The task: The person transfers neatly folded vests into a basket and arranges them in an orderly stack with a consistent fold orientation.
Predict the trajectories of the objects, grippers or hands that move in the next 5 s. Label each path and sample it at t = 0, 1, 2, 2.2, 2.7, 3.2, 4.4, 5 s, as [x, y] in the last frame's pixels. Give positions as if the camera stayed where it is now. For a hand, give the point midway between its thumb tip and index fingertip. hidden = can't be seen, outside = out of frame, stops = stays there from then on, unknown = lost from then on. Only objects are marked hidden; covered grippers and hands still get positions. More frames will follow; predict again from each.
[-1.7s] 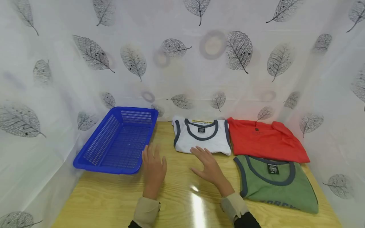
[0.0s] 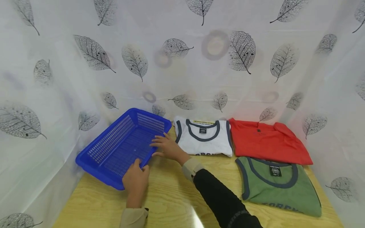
left hand: [142, 165] [142, 163] [124, 164] [123, 168] [138, 160] [197, 146] [182, 144] [180, 141]
right hand: [151, 151] [153, 160] [151, 178] [150, 182] [150, 180] [204, 136] [227, 139] [230, 139]

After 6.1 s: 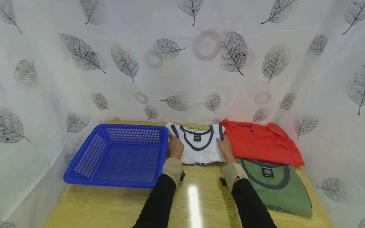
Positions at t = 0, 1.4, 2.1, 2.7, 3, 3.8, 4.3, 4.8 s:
white vest with dark trim: [197, 146] [201, 145] [199, 133] [163, 132] [146, 137] [127, 147] [124, 152] [124, 155]
left hand: [173, 136] [182, 136] [174, 122] [132, 122] [114, 126] [98, 135] [96, 141] [98, 145]
right hand: [220, 139] [225, 138] [227, 124] [191, 122] [173, 125] [154, 137] [150, 139] [144, 146]

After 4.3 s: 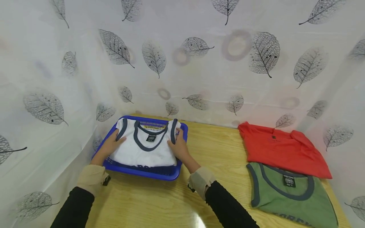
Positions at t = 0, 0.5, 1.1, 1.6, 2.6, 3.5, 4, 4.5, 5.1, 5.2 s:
white vest with dark trim: [147, 144] [146, 148] [147, 150] stops
left hand: [121, 132] [122, 136] [122, 142] [124, 142] [131, 149] [217, 160] [248, 161] stops
right hand: [172, 134] [166, 141] [167, 146] [169, 150] [171, 147] [234, 134] [288, 137] [318, 157] [308, 160] [307, 159]

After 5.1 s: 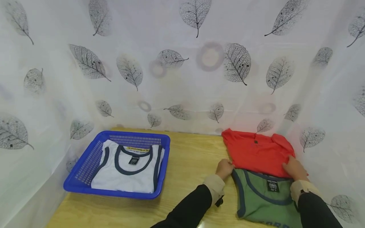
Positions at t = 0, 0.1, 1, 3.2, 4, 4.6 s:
red folded shirt: [261, 154] [260, 154] [236, 150] [204, 154] stops
left hand: [234, 167] [233, 166] [212, 162] [176, 156] [176, 153] [182, 151]
right hand: [288, 162] [287, 161] [261, 155] unknown

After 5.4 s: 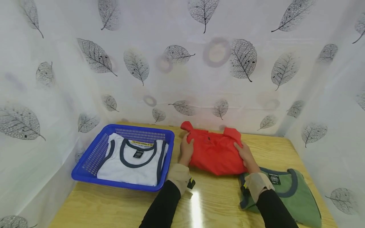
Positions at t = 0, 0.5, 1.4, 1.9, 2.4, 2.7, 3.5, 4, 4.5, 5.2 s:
red folded shirt: [214, 151] [217, 148] [179, 149] [154, 150] [138, 153] [135, 154] [132, 157] stops
left hand: [191, 136] [189, 131] [149, 134] [121, 135] [108, 137] [105, 137] [104, 144] [110, 148] [115, 155] [167, 171]
right hand: [236, 141] [243, 136] [208, 135] [184, 137] [169, 139] [165, 141] [161, 147] [157, 146] [159, 148] [182, 149]

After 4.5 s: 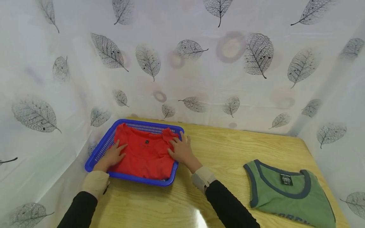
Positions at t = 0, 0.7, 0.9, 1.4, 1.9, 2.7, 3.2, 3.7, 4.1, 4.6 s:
green vest with dark trim: [289, 194] [289, 194] [289, 194] [289, 194] [286, 192] [266, 187] [251, 183] [246, 182] stops
left hand: [126, 150] [177, 167] [194, 172] [243, 186] [264, 210] [238, 205] [222, 200] [212, 177] [218, 176] [216, 172]
right hand: [168, 145] [193, 146] [213, 147] [281, 153] [307, 176] [286, 175] [270, 170] [275, 174] [272, 175] [272, 174]

